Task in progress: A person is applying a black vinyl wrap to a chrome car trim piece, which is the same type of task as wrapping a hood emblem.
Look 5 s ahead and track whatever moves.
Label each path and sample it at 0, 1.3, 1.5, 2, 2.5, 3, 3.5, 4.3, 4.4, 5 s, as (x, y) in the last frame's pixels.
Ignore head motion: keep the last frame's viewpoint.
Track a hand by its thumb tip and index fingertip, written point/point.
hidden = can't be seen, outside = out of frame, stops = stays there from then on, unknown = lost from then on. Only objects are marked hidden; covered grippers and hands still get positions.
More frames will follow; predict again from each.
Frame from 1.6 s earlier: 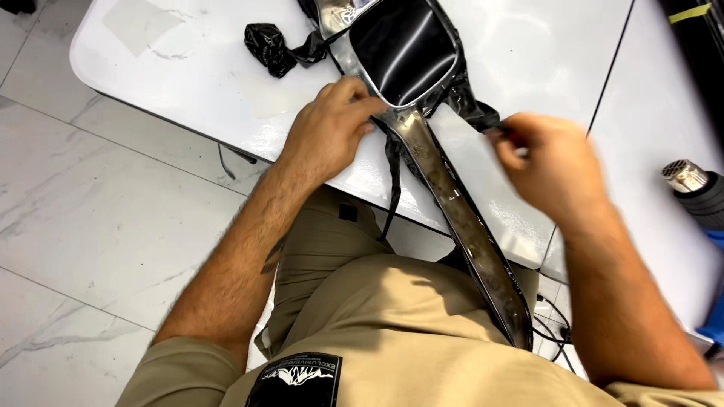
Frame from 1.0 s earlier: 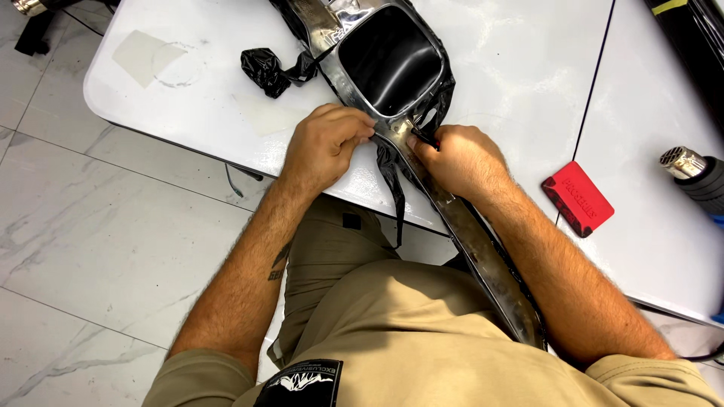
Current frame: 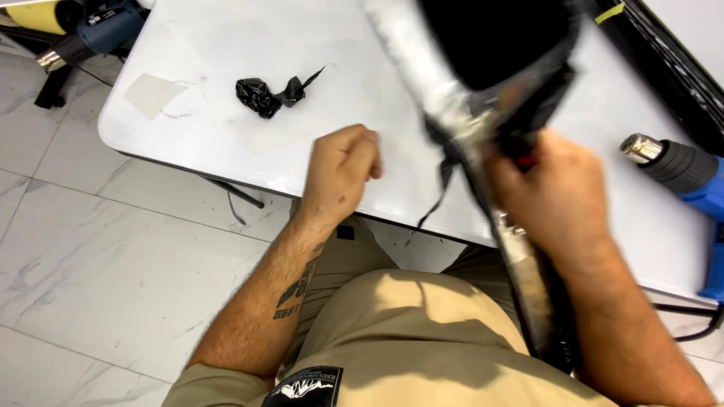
chrome car trim piece with black vinyl: (492, 57) (506, 98) (509, 103) (475, 111) (448, 117) (379, 118) (411, 187) (305, 272) (331, 278) (399, 289)
red and black utility knife: (526, 161) (545, 216) (545, 225) hidden hidden hidden hidden (497, 291) (503, 287) (504, 300)
left hand: (377, 136)/(384, 168) (399, 154)/(389, 162) (391, 168)/(385, 174) (422, 186)/(408, 210) (417, 196)/(431, 210) (367, 160)/(354, 91) (275, 79)/outside (313, 283)/(317, 245) (327, 283)/(328, 244) (410, 318)/(395, 283)
right hand: (495, 151)/(524, 163) (502, 200)/(513, 191) (498, 209)/(505, 188) (480, 199)/(479, 203) (465, 197)/(461, 208) (433, 219)/(428, 246) (445, 257)/(422, 287) (486, 301)/(474, 304) (480, 296)/(496, 306) (487, 308)/(492, 311)

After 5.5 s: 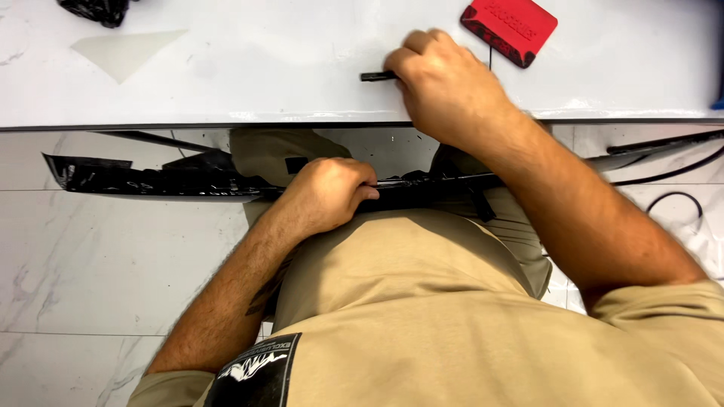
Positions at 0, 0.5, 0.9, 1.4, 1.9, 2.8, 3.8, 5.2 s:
chrome car trim piece with black vinyl: (385, 190) (391, 185) (359, 200) (340, 203) (331, 195) (348, 192) (361, 200) (376, 203)
red and black utility knife: (402, 76) (404, 36) stops
left hand: (376, 193)/(363, 194) (359, 180)/(351, 178) (314, 188)/(303, 187) (343, 209)/(312, 197) (337, 200)/(307, 193) (339, 182)/(325, 193) (322, 192)/(334, 204) (359, 199)/(368, 167)
right hand: (408, 89)/(403, 73) (435, 177)/(432, 169) (398, 181)/(395, 188) (364, 193)/(362, 197) (351, 190)/(367, 196) (354, 180)/(349, 190) (355, 177)/(349, 181) (411, 214)/(377, 148)

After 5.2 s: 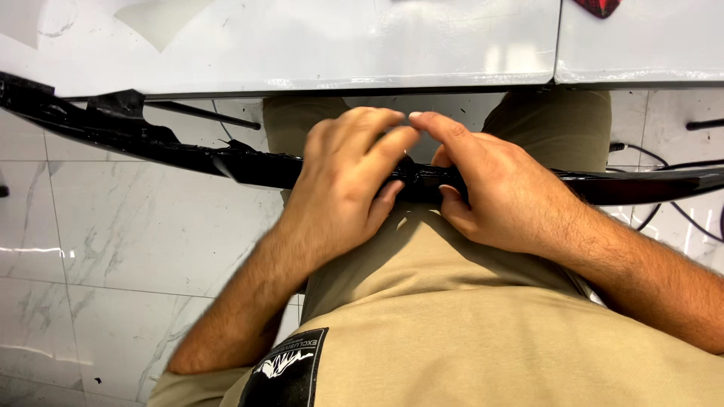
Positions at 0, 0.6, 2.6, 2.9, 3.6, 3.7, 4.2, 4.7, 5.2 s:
chrome car trim piece with black vinyl: (413, 181) (426, 168) (368, 190) (363, 199) (345, 204) (345, 205) (353, 206) (361, 206) (368, 206)
left hand: (395, 177)/(406, 141) (412, 199)/(404, 175) (383, 199)/(349, 164) (375, 213)/(335, 178) (357, 219)/(328, 211) (351, 217)/(337, 216) (351, 215)/(337, 215) (351, 214)/(352, 217) (364, 217)/(366, 223)
right hand: (452, 194)/(417, 120) (455, 164)/(439, 157) unknown

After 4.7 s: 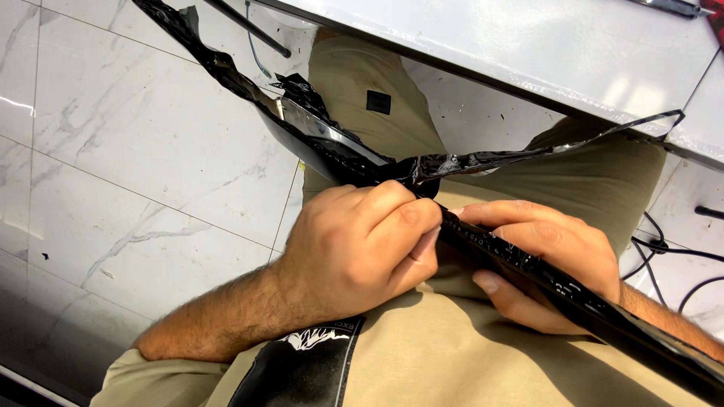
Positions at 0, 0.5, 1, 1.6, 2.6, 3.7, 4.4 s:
chrome car trim piece with black vinyl: (430, 207) (441, 212) (439, 217) (442, 215) (449, 234) (431, 232) (428, 222)
left hand: (422, 215)/(424, 220) (443, 227)/(442, 233) (431, 219)/(426, 217) (439, 231)/(446, 241) (464, 261)/(475, 275) (458, 317)/(430, 315) (429, 237)/(417, 231)
right hand: (481, 277)/(487, 245) (477, 276)/(482, 243) (476, 274)/(482, 243) (468, 272)/(475, 240) (456, 271)/(465, 250) (460, 277)/(479, 259) (457, 281)/(477, 258)

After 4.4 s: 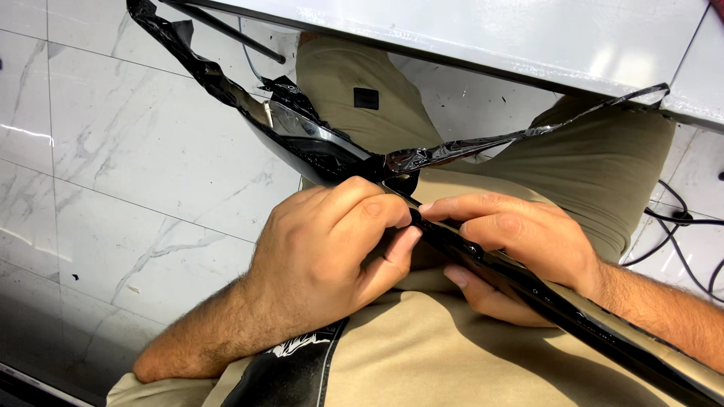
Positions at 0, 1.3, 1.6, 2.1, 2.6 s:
chrome car trim piece with black vinyl: (413, 213) (436, 237) (450, 239) (440, 232) (402, 215)
left hand: (413, 227)/(401, 222) (509, 290)/(519, 316) (557, 311)/(554, 333) (424, 227)/(419, 230) (392, 214)/(388, 202)
right hand: (450, 269)/(467, 244) (473, 269)/(435, 240) (462, 258)/(430, 224) (446, 269)/(451, 237) (437, 271)/(452, 244)

